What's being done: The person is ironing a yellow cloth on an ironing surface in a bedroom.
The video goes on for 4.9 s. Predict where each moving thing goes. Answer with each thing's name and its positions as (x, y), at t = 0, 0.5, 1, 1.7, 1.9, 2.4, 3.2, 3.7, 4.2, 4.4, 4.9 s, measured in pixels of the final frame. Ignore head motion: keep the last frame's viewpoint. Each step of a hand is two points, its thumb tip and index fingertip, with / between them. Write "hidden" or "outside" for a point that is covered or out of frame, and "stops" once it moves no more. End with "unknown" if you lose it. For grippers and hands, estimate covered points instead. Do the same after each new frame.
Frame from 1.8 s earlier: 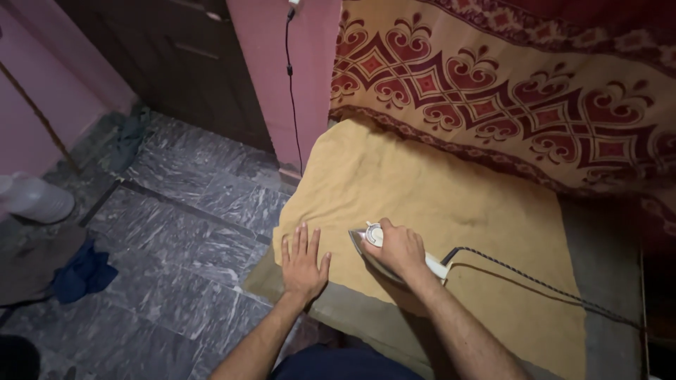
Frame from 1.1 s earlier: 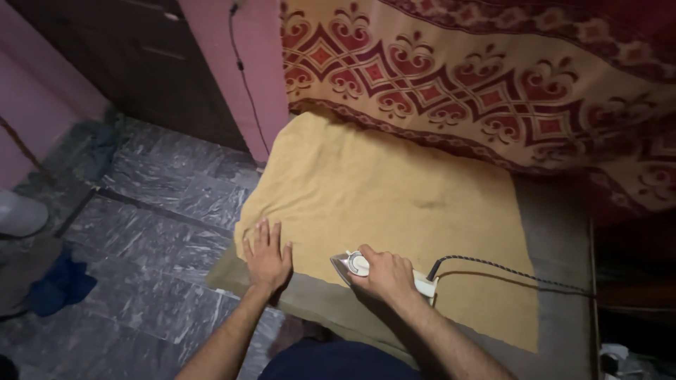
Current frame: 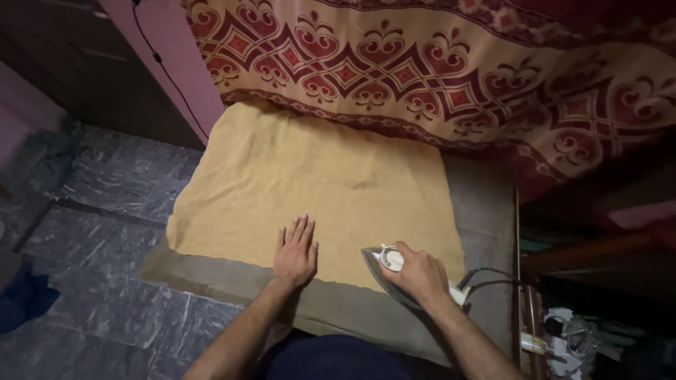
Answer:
white electric iron: (412, 278) (452, 290) (468, 255) (439, 268) (416, 279) (409, 252) (447, 243) (450, 241) (448, 240) (451, 239) (458, 233)
yellow cloth: (320, 197) (320, 197) (320, 197) (320, 197) (320, 197) (320, 197) (320, 197) (303, 197) (300, 196) (303, 196) (306, 210)
left hand: (315, 244)/(310, 219) (320, 244)/(316, 221) (322, 244)/(317, 220) (319, 242)/(313, 219) (314, 245)/(308, 221) (307, 250)/(304, 224) (449, 195)/(449, 194) (442, 216)/(452, 210) (432, 204)/(445, 196) (443, 195)/(446, 191) (448, 184)/(457, 171)
right hand: (381, 263)/(394, 249) (425, 271)/(438, 257) (443, 228)/(461, 219) (415, 242)/(433, 238) (392, 254)/(409, 246) (385, 228)/(404, 217) (418, 219)/(437, 212) (421, 223)/(438, 219) (428, 219)/(437, 222) (424, 218)/(440, 220) (430, 206)/(447, 207)

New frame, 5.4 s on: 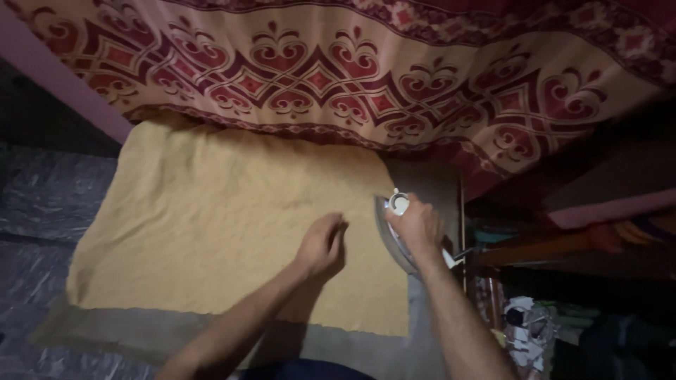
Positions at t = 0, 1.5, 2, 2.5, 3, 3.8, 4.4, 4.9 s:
white electric iron: (410, 232) (349, 276) (319, 285) (297, 263) (253, 301) (247, 265) (226, 310) (225, 280)
left hand: (340, 230)/(341, 219) (265, 292)/(256, 262) (251, 296)/(243, 262) (209, 296)/(196, 263) (206, 295)/(194, 260) (191, 300)/(180, 265) (173, 305)/(161, 273) (172, 306)/(162, 273)
right hand: (386, 212)/(406, 202) (321, 252)/(342, 241) (289, 269)/(309, 253) (269, 243)/(293, 228) (223, 288)/(242, 271) (216, 248)/(239, 233) (195, 302)/(214, 281) (193, 269)/(214, 251)

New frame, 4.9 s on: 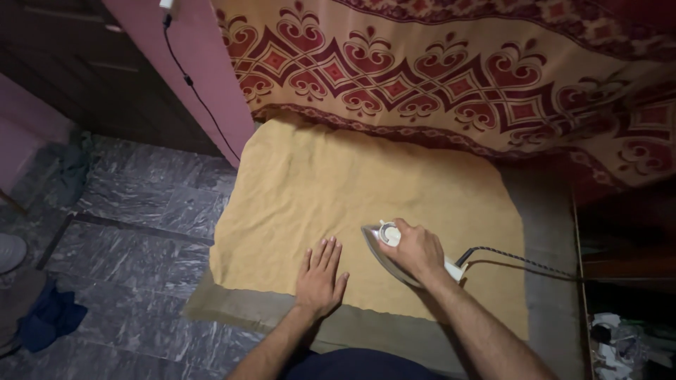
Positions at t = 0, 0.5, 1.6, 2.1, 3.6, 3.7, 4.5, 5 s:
white electric iron: (408, 254) (406, 243) (411, 238) (403, 241) (361, 233) (359, 226) (334, 243) (333, 214)
left hand: (345, 274)/(336, 243) (339, 261)/(335, 240) unknown
right hand: (379, 241)/(393, 227) (379, 227)/(394, 214) (380, 221)/(396, 209) (374, 228)/(385, 211) (330, 218)/(349, 206) (329, 211)/(347, 200) (298, 232)/(317, 220) (302, 204)/(319, 191)

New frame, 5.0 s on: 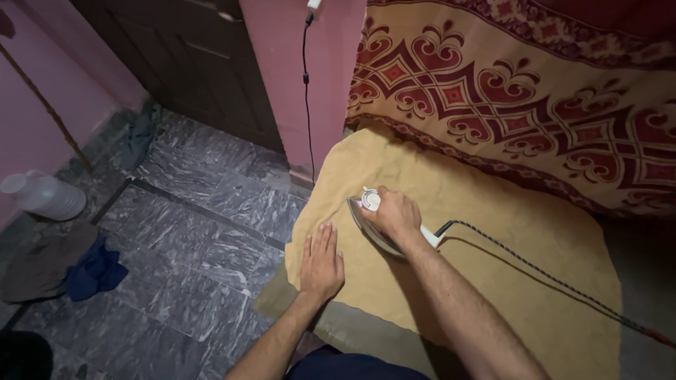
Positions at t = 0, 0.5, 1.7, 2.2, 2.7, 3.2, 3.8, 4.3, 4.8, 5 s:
white electric iron: (389, 224) (396, 277) (541, 335) (667, 335) outside outside outside outside outside outside
left hand: (341, 255)/(333, 227) (329, 253)/(331, 226) (440, 277)/(441, 253) (480, 284)/(473, 252) (501, 282)/(496, 252) (500, 282)/(495, 252) (500, 282)/(496, 252) (500, 282)/(496, 253) (495, 289)/(490, 260) (494, 292)/(489, 262)
right hand: (361, 208)/(378, 199) (358, 260)/(378, 253) (491, 313)/(507, 295) (601, 298)/(620, 290) outside outside outside outside (614, 365)/(625, 357) (582, 346)/(590, 320)

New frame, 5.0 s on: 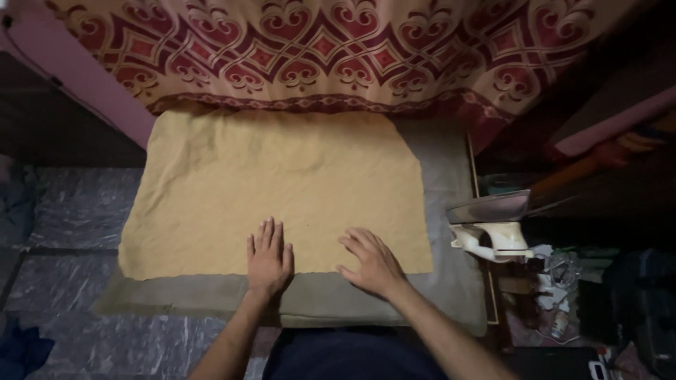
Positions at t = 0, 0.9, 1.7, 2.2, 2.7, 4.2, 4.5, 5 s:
yellow cloth: (279, 193) (295, 198) (289, 195) (288, 199) (292, 209) (292, 220) (287, 217) (281, 210)
left hand: (288, 246)/(277, 221) (280, 276)/(287, 249) (264, 275)/(269, 260) (242, 274)/(250, 243) (211, 299)/(220, 262) (142, 318)/(147, 291) (153, 309)/(148, 282) (348, 212)/(353, 205)
right hand: (343, 263)/(344, 240) (356, 266)/(340, 247) (395, 257)/(381, 243) (424, 264)/(399, 244) (439, 278)/(416, 262) (353, 264)/(357, 235) (374, 227)/(388, 201) (380, 203)/(392, 179)

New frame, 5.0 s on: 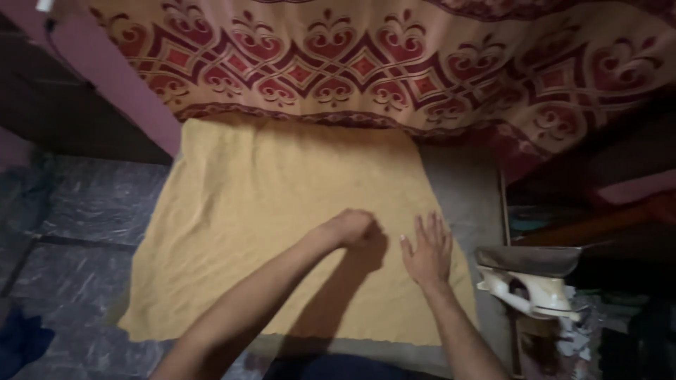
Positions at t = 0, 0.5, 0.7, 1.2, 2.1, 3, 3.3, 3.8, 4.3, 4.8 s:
left hand: (369, 243)/(374, 236) (448, 221)/(446, 212) (448, 210)/(450, 207) (466, 194)/(475, 191) (446, 173)/(450, 169) (443, 166)/(448, 151) (438, 158)/(440, 145) (425, 196)/(437, 171) (442, 347)/(446, 326) (422, 327)/(429, 326)

